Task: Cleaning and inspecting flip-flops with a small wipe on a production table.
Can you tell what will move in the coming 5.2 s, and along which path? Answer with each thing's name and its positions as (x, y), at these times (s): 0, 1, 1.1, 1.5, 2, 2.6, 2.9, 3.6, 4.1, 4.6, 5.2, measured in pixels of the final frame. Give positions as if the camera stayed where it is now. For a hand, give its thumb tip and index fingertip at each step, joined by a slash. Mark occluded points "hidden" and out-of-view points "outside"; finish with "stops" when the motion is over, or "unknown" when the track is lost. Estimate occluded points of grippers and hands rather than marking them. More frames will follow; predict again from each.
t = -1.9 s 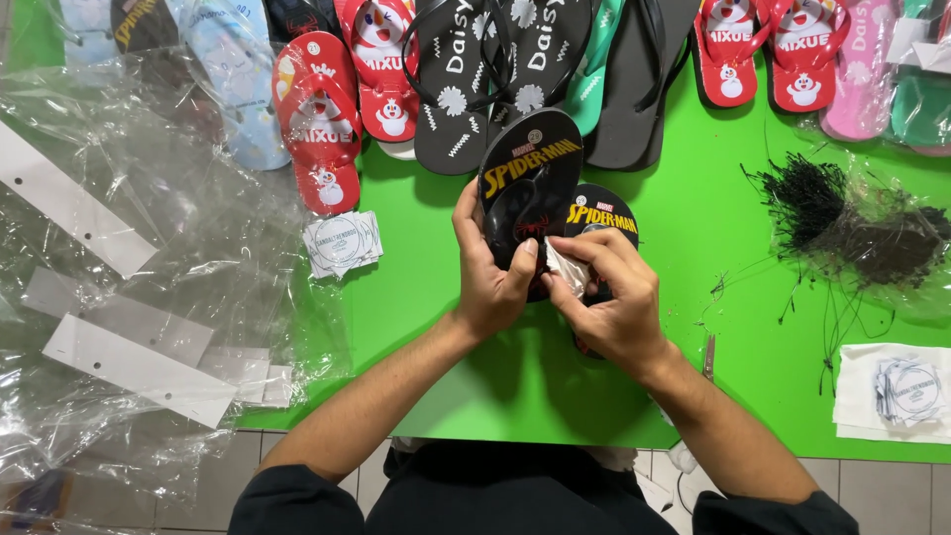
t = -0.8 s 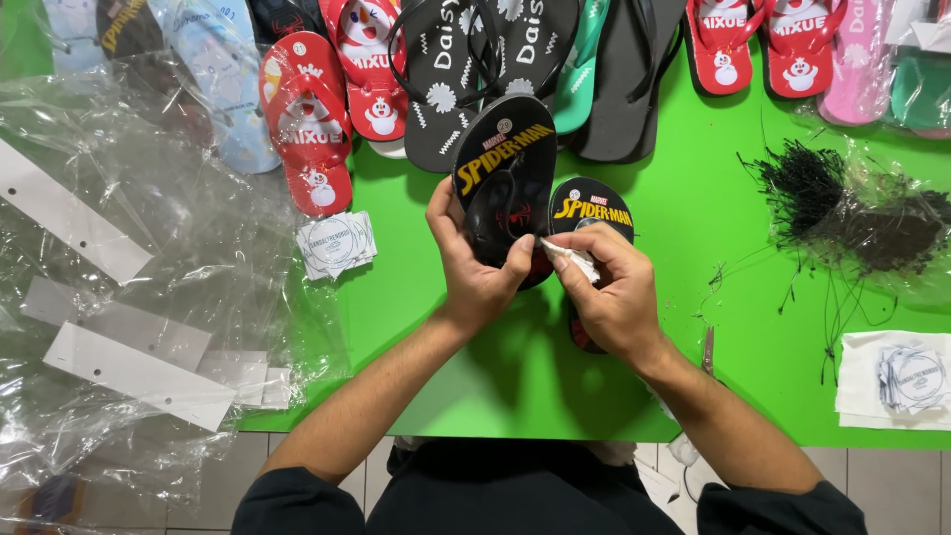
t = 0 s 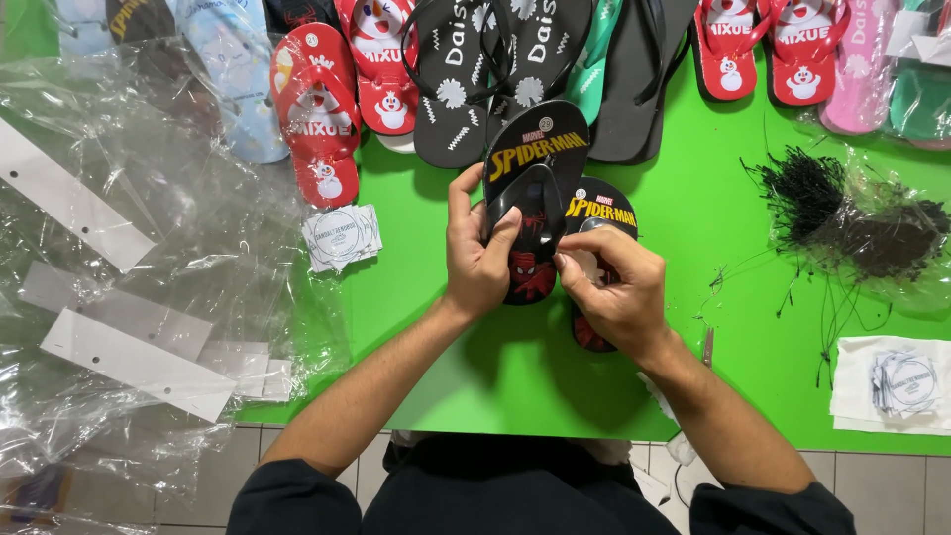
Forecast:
black Spider-Man flip-flop: (530, 201) (531, 206) (529, 207) (523, 202) (528, 206) (530, 207) (531, 206) (528, 206) (533, 199) (518, 213) (497, 218)
small white wipe: (581, 262) (588, 268) (586, 269) (591, 269) (594, 272) (597, 264) (597, 266) (587, 268) (604, 252) (608, 234) (570, 273)
left hand: (509, 216)/(491, 170) (514, 222)/(494, 174) (514, 222)/(494, 174) (501, 214)/(483, 174) (511, 217)/(492, 172) (513, 217)/(497, 177) (514, 219)/(497, 177) (512, 218)/(498, 178) (501, 222)/(516, 160) (541, 241)/(533, 160) (536, 226)/(518, 190)
right hand: (553, 250)/(554, 239) (562, 259)/(560, 248) (559, 257)/(555, 250) (565, 259)/(560, 255) (563, 261)/(556, 259) (571, 246)/(560, 243) (570, 254)/(562, 251) (557, 252)/(555, 248) (583, 239)/(574, 237) (613, 228)/(609, 218) (550, 269)/(559, 259)

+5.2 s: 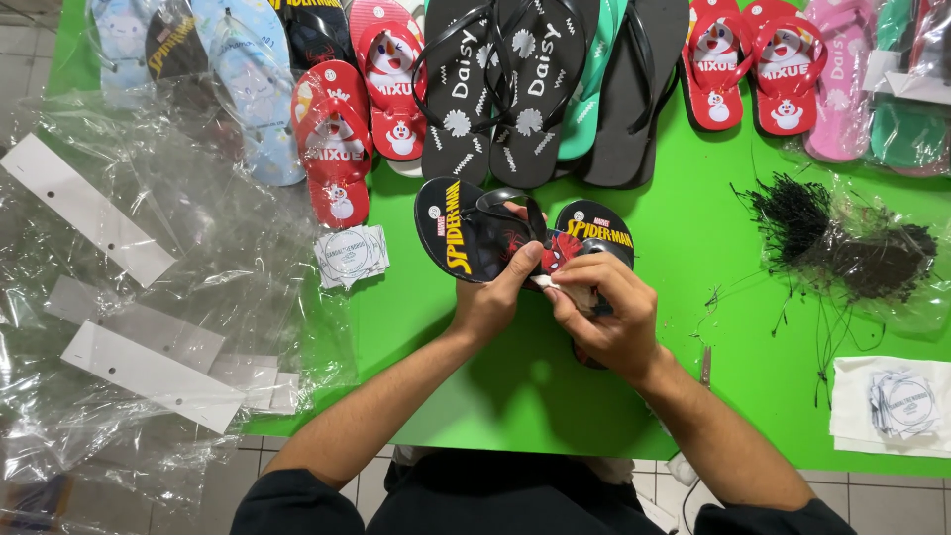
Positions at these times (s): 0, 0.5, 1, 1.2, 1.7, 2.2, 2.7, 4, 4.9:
black Spider-Man flip-flop: (498, 238) (497, 267) (488, 261) (488, 260) (492, 264) (494, 263) (501, 270) (529, 269) (550, 293)
small white wipe: (568, 290) (569, 307) (568, 304) (567, 304) (568, 308) (583, 303) (589, 310) (563, 272) (579, 274)
left hand: (535, 246)/(518, 212) (544, 272)/(511, 226) (530, 259)/(492, 218) (535, 262)/(492, 225) (541, 263)/(500, 218) (564, 311)/(548, 289) (570, 320)/(541, 259) (558, 341)/(544, 211) (577, 351)/(559, 231)
right hand: (548, 286)/(556, 277) (546, 291)/(556, 291) (550, 285)/(557, 291) (551, 288)/(555, 292) (549, 289)/(550, 297) (558, 281)/(563, 290) (568, 286)/(570, 297) (570, 286)/(551, 285) (580, 271)/(555, 277)

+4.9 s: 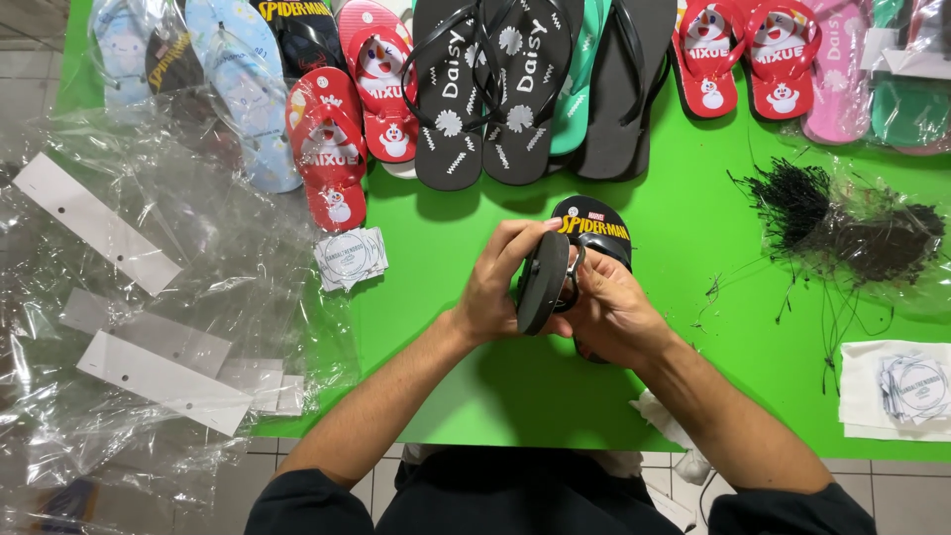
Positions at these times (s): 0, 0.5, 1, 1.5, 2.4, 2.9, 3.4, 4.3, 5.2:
black Spider-Man flip-flop: (545, 282) (520, 242) (501, 233) (491, 236) (482, 239) stops
small white wipe: (575, 263) (545, 291) (534, 287) (530, 297) (519, 285) (522, 286) (525, 281) (523, 288) (560, 303)
left hand: (574, 340)/(552, 221) (525, 301)/(544, 208) (501, 261)/(519, 192) (489, 261)/(511, 195) (460, 259)/(506, 198) (461, 253)/(507, 199) (455, 246)/(502, 197) (447, 246)/(497, 195) (435, 240)/(506, 193)
right hand: (575, 260)/(552, 268) (558, 275)/(540, 287) (533, 291)/(521, 282) (527, 295)/(516, 284) (532, 286)/(522, 282) (537, 283)/(521, 285) (538, 279)/(522, 283) (545, 296)/(519, 291) (525, 296)/(533, 300)

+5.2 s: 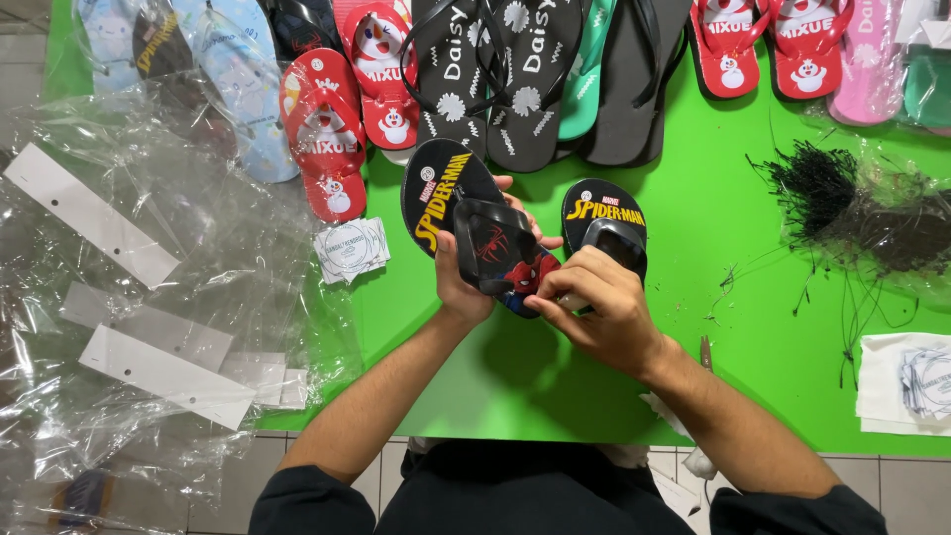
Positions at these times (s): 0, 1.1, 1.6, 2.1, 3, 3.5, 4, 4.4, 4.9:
black Spider-Man flip-flop: (478, 229) (488, 227) (490, 228) (487, 226) (510, 230) (517, 250) (520, 266) (523, 259) (522, 254)
small white wipe: (566, 300) (524, 301) (528, 294) (563, 290) (653, 230) (623, 234) (611, 268) (604, 293) (612, 292)
left hand: (435, 234)/(509, 183) (456, 223)/(520, 183) (462, 229)/(525, 190) (451, 222)/(527, 183) (517, 220)/(518, 228) (517, 232)/(531, 227) (539, 231)/(537, 243) (537, 232)/(545, 235) (529, 227)/(544, 228)
right hand: (529, 292)/(537, 296) (533, 307)/(522, 296) (536, 293)/(525, 290) (559, 286)/(547, 287) (645, 234)/(642, 224) (604, 237)/(599, 223) (603, 271)/(593, 265) (596, 307)/(600, 305) (609, 308)/(617, 305)

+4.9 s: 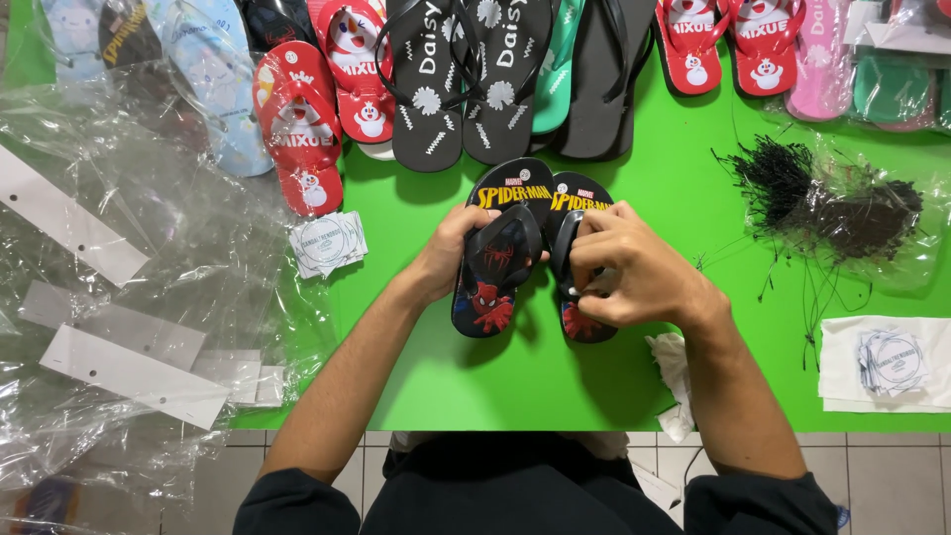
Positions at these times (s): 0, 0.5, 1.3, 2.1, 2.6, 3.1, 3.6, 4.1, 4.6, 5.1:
black Spider-Man flip-flop: (501, 247) (502, 247) (503, 245) (502, 244) (494, 235) (491, 240) (495, 239) (504, 249) (514, 264) (517, 266)
black Spider-Man flip-flop: (584, 257) (583, 259) (580, 261) (574, 261) (574, 258) (577, 259) (575, 262) (578, 268) (588, 279) (588, 281)
small white wipe: (588, 282) (586, 284) (584, 285) (578, 228) (581, 216) (598, 207) (589, 210) (593, 202) (609, 191) (617, 193)
left hand: (507, 220)/(522, 221) (514, 219)/(523, 221) (508, 213)/(526, 232) (501, 203)/(513, 224) (484, 201)/(532, 206) (471, 210)/(545, 207) (481, 204)/(519, 204) (497, 206)/(515, 219) (500, 237)/(506, 251) (503, 242)/(509, 251)
right hand: (586, 298)/(593, 295) (579, 299)/(585, 297) (575, 302)/(580, 301) (568, 236)/(561, 230) (570, 219)/(571, 199) (593, 205)/(592, 202) (577, 209)/(575, 194) (584, 198)/(594, 177) (600, 188)/(610, 180) (608, 189)/(617, 170)

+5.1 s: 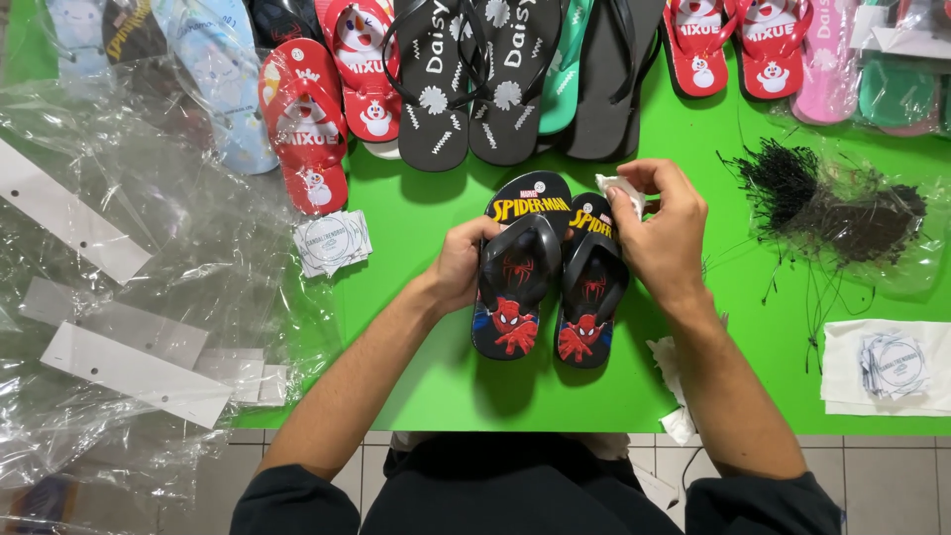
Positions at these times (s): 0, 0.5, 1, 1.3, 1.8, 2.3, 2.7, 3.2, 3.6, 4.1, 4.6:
black Spider-Man flip-flop: (520, 265) (508, 250) (501, 243) stops
black Spider-Man flip-flop: (591, 279) (579, 265) (574, 253) stops
small white wipe: (621, 192) (603, 198) (558, 253) (566, 283) (565, 275) (585, 298) (552, 221) (568, 275) (557, 239) (567, 294) (573, 215)
left hand: (506, 240)/(512, 249) (493, 227)/(501, 238) (484, 219)/(489, 230) (483, 216)/(489, 228) (484, 213)/(493, 224) (486, 209)/(494, 220) (486, 211)/(493, 222) (487, 210)/(494, 223) stops
right hand: (611, 187)/(621, 169) (593, 199)/(613, 184) (551, 257)/(540, 258) (561, 283)/(552, 291) (558, 275)/(542, 282) (582, 292)/(581, 311) (572, 233)/(549, 231) (577, 272)/(564, 289) (562, 263)/(544, 271) (579, 285)/(564, 307) (601, 215)/(569, 215)

